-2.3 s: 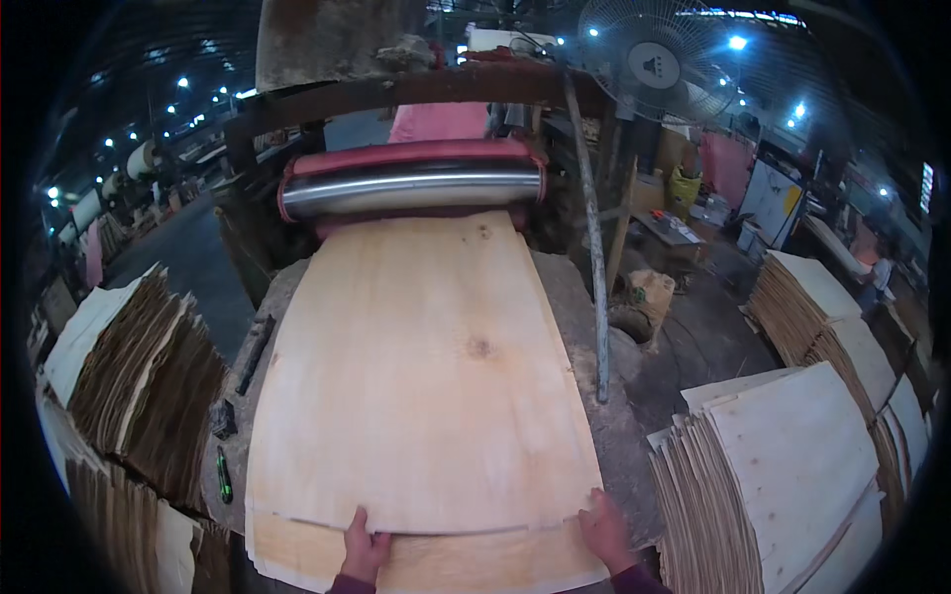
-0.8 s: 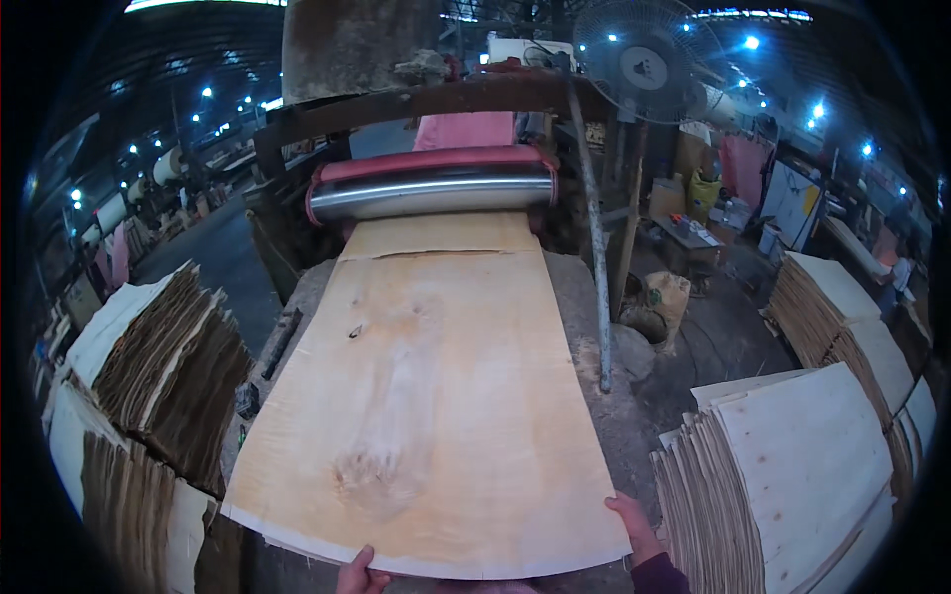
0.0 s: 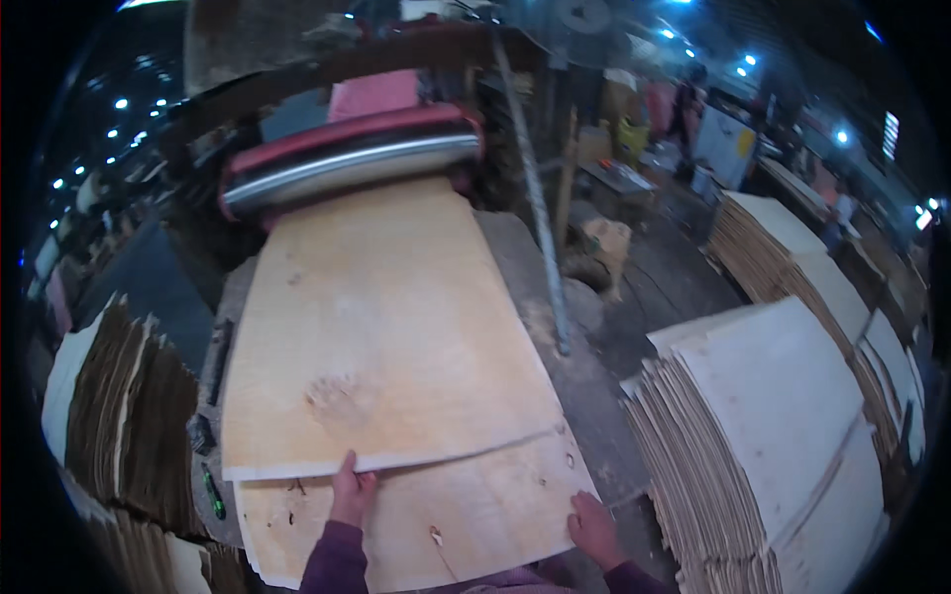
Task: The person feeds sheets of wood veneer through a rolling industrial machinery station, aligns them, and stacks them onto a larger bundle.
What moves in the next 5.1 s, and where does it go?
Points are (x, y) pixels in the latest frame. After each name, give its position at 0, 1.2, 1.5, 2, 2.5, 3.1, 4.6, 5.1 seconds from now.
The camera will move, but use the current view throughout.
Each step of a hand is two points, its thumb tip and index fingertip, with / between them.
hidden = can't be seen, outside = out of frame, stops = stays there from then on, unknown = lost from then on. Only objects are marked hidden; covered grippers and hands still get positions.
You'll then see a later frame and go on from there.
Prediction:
tan veneer sheet with a grey patch: (379, 315) (358, 217) (358, 217) hidden hidden hidden hidden hidden
yellowish veneer sheet with small knot holes: (423, 517) (392, 400) (394, 386) (372, 331) (376, 290) (376, 290) hidden hidden
pale knotty streaked veneer sheet: hidden hidden hidden (418, 534) (410, 476) (393, 435) (361, 300) (329, 272)
pale knotty streaked veneer sheet: hidden hidden hidden hidden hidden hidden (409, 475) (380, 456)
left hand: (346, 452)/(358, 451) (330, 563)/(343, 551) outside/(377, 590) (340, 478)/(348, 476) (358, 429)/(369, 434) (329, 585)/(352, 571) (361, 416)/(371, 421) outside
right hand: (575, 520)/(577, 503) (602, 468)/(585, 456) (630, 478)/(610, 460) (577, 511)/(579, 497) (576, 514)/(586, 497) (555, 471)/(534, 463) (582, 512)/(590, 500) (537, 482)/(525, 473)

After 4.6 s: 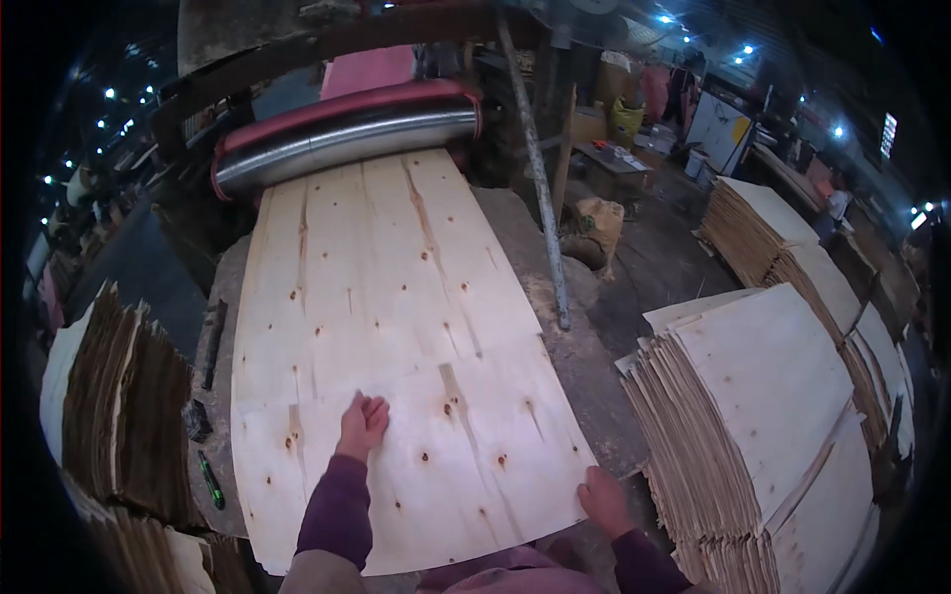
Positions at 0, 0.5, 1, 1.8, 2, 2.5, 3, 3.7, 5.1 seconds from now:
pale knotty streaked veneer sheet: (371, 267) (353, 227) (353, 227) hidden hidden hidden hidden hidden hidden
pale knotty streaked veneer sheet: (413, 453) (389, 433) (385, 401) (359, 287) (354, 273) (369, 225) (369, 225) hidden hidden
pale knotty streaked veneer sheet: hidden hidden hidden (404, 487) (404, 487) (406, 421) (386, 383) (375, 307) (368, 184)
beige veneer sheet with small knots: hidden hidden hidden hidden hidden hidden hidden (436, 514) (381, 372)
left hand: (359, 394)/(370, 399) (395, 578)/(426, 578) (367, 560)/(362, 537) (343, 422)/(351, 420) (332, 386)/(339, 385) (386, 571)/(410, 567) (361, 560)/(371, 553) (356, 468)/(367, 462) (349, 555)/(354, 545)
right hand: (584, 488)/(591, 476) (544, 457)/(531, 448) (608, 451)/(594, 440) (575, 496)/(579, 471) (580, 491)/(585, 476) (539, 461)/(528, 455) (595, 442)/(578, 429) (588, 473)/(590, 457) (589, 453)/(575, 430)

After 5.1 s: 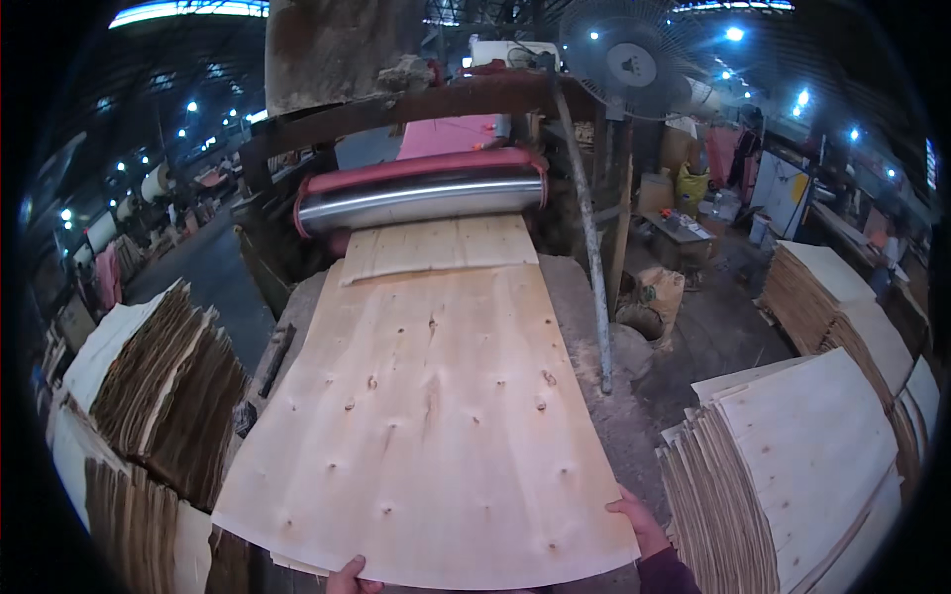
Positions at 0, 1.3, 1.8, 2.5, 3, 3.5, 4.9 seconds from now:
beige veneer sheet with small knots: (431, 408) (440, 308) (440, 308) (440, 308) hidden hidden hidden
smooth veneer sheet with two knot holes: hidden (446, 476) (441, 418) (421, 379) (420, 336) (421, 294) hidden
smooth veneer sheet with two knot holes: hidden hidden hidden hidden (451, 519) (434, 463) (423, 356)
left hand: (359, 560)/(367, 554) (408, 495)/(417, 497) (357, 567)/(383, 563) (396, 558)/(397, 546) (390, 456)/(403, 453) (409, 533)/(426, 536) (382, 491)/(397, 486)
right hand: (608, 508)/(600, 486) (606, 530)/(614, 524) (588, 477)/(574, 469) (609, 502)/(615, 487) (597, 544)/(607, 529) (606, 528)/(610, 524) (600, 534)/(609, 525)

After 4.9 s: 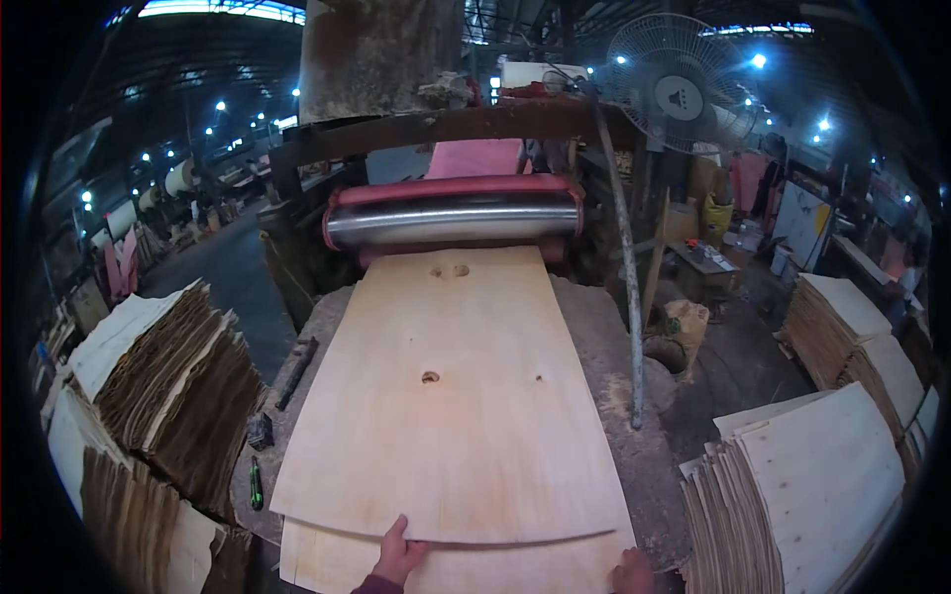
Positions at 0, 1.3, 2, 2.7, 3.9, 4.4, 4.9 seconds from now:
smooth veneer sheet with two knot holes: (453, 383) (471, 279) hidden hidden hidden hidden hidden
smooth veneer sheet with one large knot hole: (468, 567) (449, 446) (444, 398) (447, 301) (439, 254) hidden hidden
left hand: (401, 516)/(416, 511) (374, 583)/(387, 579) (407, 545)/(415, 539) (399, 342)/(409, 339) (439, 555)/(465, 559) (438, 578)/(462, 584) outside
right hand: (620, 565)/(629, 556) (621, 546)/(612, 540) (640, 570)/(637, 565) outside outside outside outside

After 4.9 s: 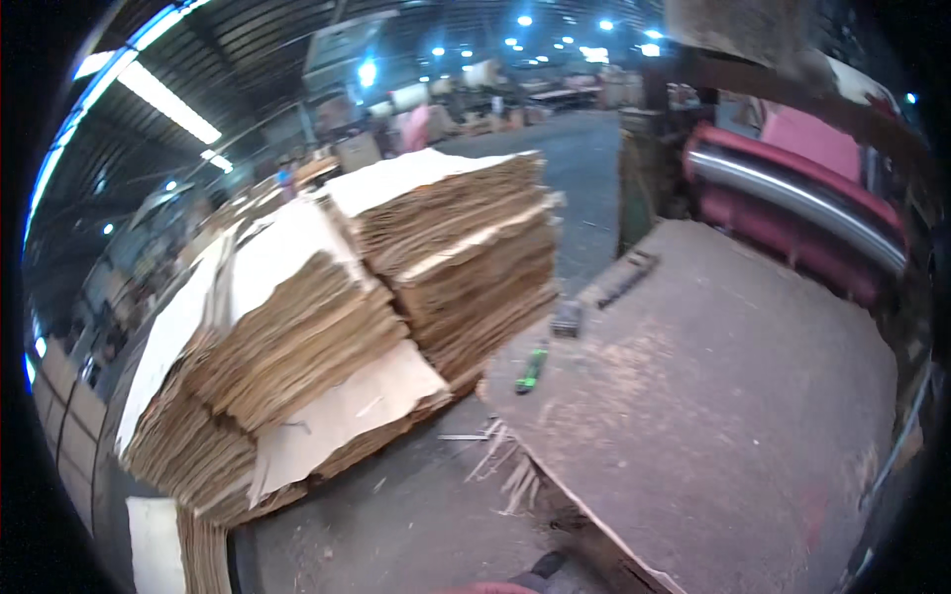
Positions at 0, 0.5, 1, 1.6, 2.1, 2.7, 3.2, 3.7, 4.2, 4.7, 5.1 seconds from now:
bundle of spotted veneer sheets: (175, 334) (175, 334) (175, 334) (171, 366) (175, 361) (188, 374) (193, 396) (189, 378) (192, 375) (187, 393) (205, 403)
left hand: outside (361, 509)/(387, 505) (230, 516)/(238, 509) (116, 470)/(121, 474) (136, 459)/(145, 460) (150, 498)/(155, 500) (177, 570)/(180, 568) (184, 547)/(190, 549) (188, 535)/(198, 539) (171, 548)/(181, 565) (156, 536)/(167, 551)
right hand: outside (528, 583)/(535, 584) (269, 349)/(272, 346) (259, 325)/(277, 315) (258, 316)/(289, 320) (273, 351)/(297, 348) (336, 441)/(356, 431) (351, 448)/(370, 441) (301, 398)/(318, 403) (277, 476)/(294, 462) (277, 533)/(294, 516)

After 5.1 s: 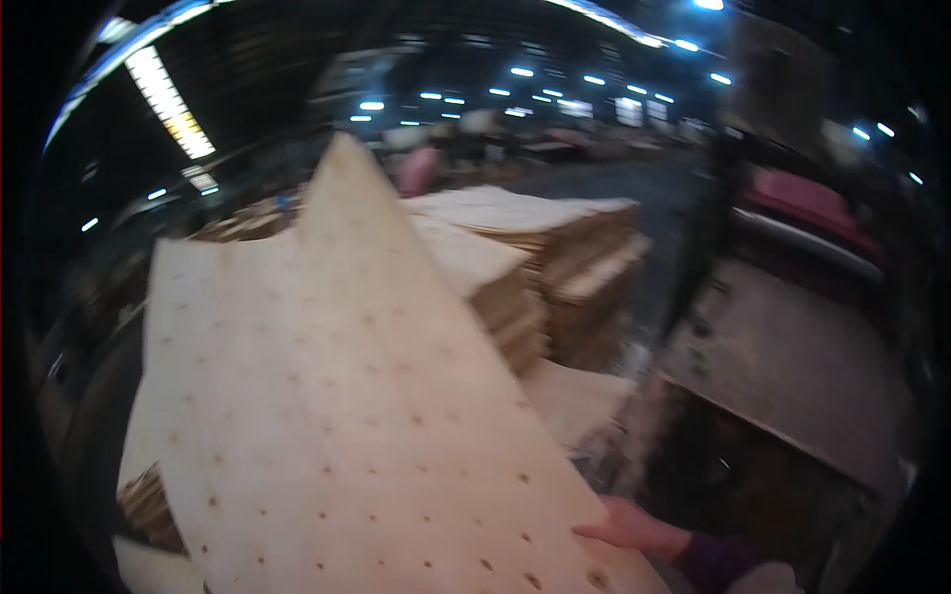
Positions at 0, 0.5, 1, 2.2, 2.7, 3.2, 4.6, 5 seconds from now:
bundle of spotted veneer sheets: (349, 416) (552, 424) (771, 429) (804, 365) (806, 371) (804, 371) (783, 373) (798, 369)
left hand: outside (289, 518)/(293, 526) (582, 446)/(575, 445) (663, 397)/(648, 400) (618, 435)/(612, 432) (678, 477)/(694, 479) (673, 514)/(686, 511) (667, 507)/(679, 509)
right hand: (575, 531)/(574, 508) outside outside (862, 466)/(862, 473) (872, 462)/(869, 470) (863, 474)/(863, 479) (867, 478)/(860, 492) (865, 480)/(861, 496)

